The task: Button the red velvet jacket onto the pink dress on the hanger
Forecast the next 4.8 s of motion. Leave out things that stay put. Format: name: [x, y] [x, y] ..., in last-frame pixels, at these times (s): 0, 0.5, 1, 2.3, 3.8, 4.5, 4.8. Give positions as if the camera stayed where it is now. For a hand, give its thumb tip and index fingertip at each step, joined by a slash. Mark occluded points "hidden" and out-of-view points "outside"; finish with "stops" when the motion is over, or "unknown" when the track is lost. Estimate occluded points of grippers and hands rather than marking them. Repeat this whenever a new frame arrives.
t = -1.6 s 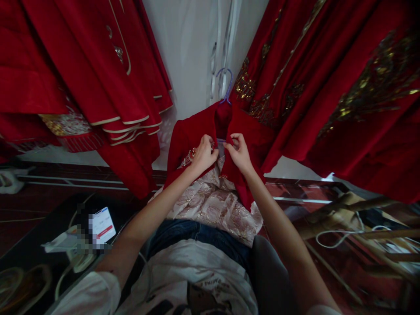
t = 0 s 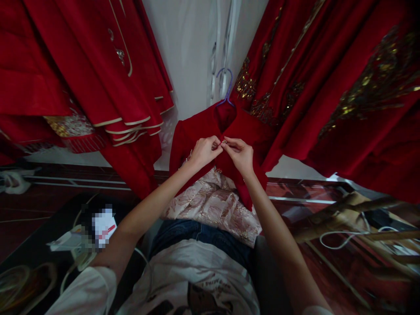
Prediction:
left hand: [221, 147]/[221, 147] [219, 150]/[224, 147] [222, 155]/[225, 147] [195, 155]/[194, 150] [198, 179]/[191, 173] [207, 175]/[209, 169] [207, 171]/[206, 164]
right hand: [224, 144]/[225, 139] [222, 159]/[225, 137] [244, 157]/[244, 151] [199, 155]/[199, 151] [212, 180]/[217, 170] [216, 169]/[220, 164] [210, 172]/[216, 162]

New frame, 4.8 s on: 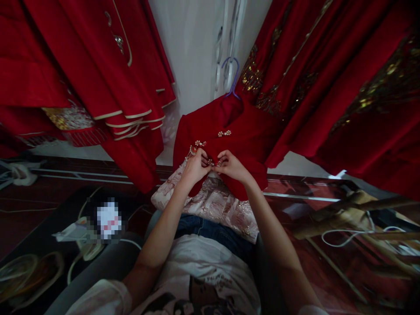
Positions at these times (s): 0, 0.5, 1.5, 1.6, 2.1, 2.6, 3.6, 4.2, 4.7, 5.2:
pink brocade dress: [211, 201] [211, 201] [212, 201] [212, 201] [212, 202] [212, 202] [212, 200] [213, 199] [213, 200] [217, 186]
red velvet jacket: [223, 144] [223, 144] [222, 144] [222, 145] [223, 146] [223, 146] [225, 146] [227, 147] [231, 147] [230, 121]
left hand: [210, 167]/[208, 159] [210, 163]/[210, 161] [208, 162]/[207, 157] [205, 163]/[205, 158] [215, 169]/[212, 166] [216, 167]/[214, 166] [203, 148]/[204, 148] [226, 135]/[227, 132] [229, 133]/[229, 133] [207, 124]/[207, 121]
right hand: [213, 168]/[219, 158] [214, 162]/[217, 156] [224, 153]/[223, 151] [229, 149]/[228, 148] [231, 149]/[229, 148] [230, 150]/[228, 149] [231, 152]/[229, 150] [233, 153]/[230, 150] [233, 130]/[232, 124] [246, 117]/[260, 112]

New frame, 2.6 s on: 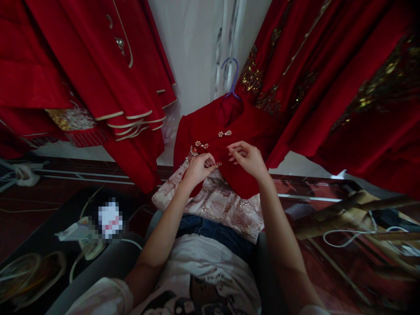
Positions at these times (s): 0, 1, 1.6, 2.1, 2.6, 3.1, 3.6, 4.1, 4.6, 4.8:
pink brocade dress: [213, 201] [212, 199] [213, 199] [214, 199] [218, 186] [219, 183] stops
red velvet jacket: [223, 145] [225, 146] [227, 146] [230, 146] [229, 121] [231, 117] [225, 125] [227, 128] stops
left hand: [217, 167]/[214, 166] [203, 148]/[205, 148] [227, 135]/[228, 132] [229, 133]/[229, 133] [208, 124]/[208, 121] [199, 116]/[196, 113] [188, 127]/[191, 125] [197, 120]/[199, 122] [188, 113]/[186, 124] [178, 121]/[176, 133]
right hand: [230, 150]/[228, 149] [231, 151]/[230, 150] [233, 152]/[230, 150] [233, 130]/[232, 124] [246, 117]/[260, 112] [268, 108]/[269, 113] [270, 105]/[277, 123] [274, 109]/[271, 114] [282, 118]/[281, 122] [286, 130]/[285, 134]

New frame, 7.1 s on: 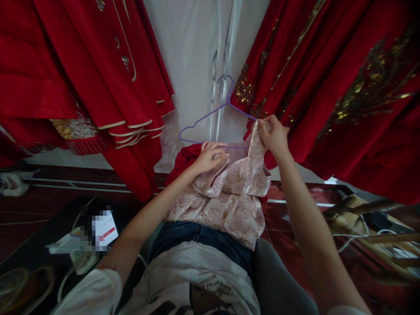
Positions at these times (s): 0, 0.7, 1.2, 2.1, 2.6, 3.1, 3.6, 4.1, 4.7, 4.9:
red velvet jacket: [186, 161] [186, 161] [186, 161] [178, 171] [174, 164] [180, 149] [194, 146] [192, 146] [201, 143] [205, 138]
left hand: [227, 153]/[224, 158] [166, 138]/[169, 144] [190, 116]/[188, 128] [187, 167]/[192, 154] [179, 144]/[178, 144] [197, 106]/[196, 109] [211, 156]/[207, 158] [210, 146]/[210, 145] [206, 128]/[201, 114] [203, 128]/[202, 117]
right hand: [260, 120]/[260, 124] [263, 120]/[264, 125] [260, 123]/[261, 127] [258, 124]/[259, 129] [258, 124]/[260, 129] [266, 116]/[267, 121] [255, 120]/[261, 131] [227, 136]/[231, 138] [249, 122]/[247, 111] [270, 122]/[265, 113]

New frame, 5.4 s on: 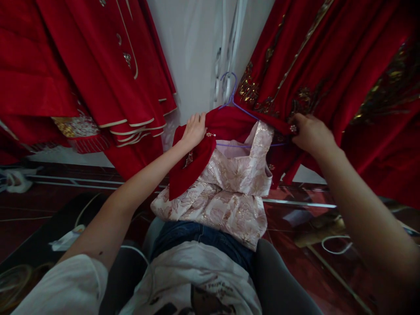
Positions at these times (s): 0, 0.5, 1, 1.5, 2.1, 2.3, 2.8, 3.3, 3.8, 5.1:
pink brocade dress: [221, 191] [220, 191] [220, 193] [216, 197] [217, 197] [216, 200] [215, 204] stops
red velvet jacket: [220, 131] [222, 131] [226, 132] [225, 136] [225, 137] [225, 143] [225, 147] [225, 149] stops
left hand: [206, 127]/[206, 117] [207, 128]/[207, 116] [211, 130]/[209, 116] [217, 128]/[206, 115] [210, 151]/[211, 139] [214, 151]/[217, 144] [220, 150]/[221, 141] [224, 148]/[224, 145] stops
right hand: [295, 134]/[290, 124] [306, 124]/[303, 114] [291, 144]/[287, 139] [232, 161]/[231, 157] [235, 154]/[237, 143] [229, 153]/[231, 141] [227, 153]/[229, 140] [228, 150]/[225, 139] [229, 145]/[226, 138] [232, 142]/[229, 136]

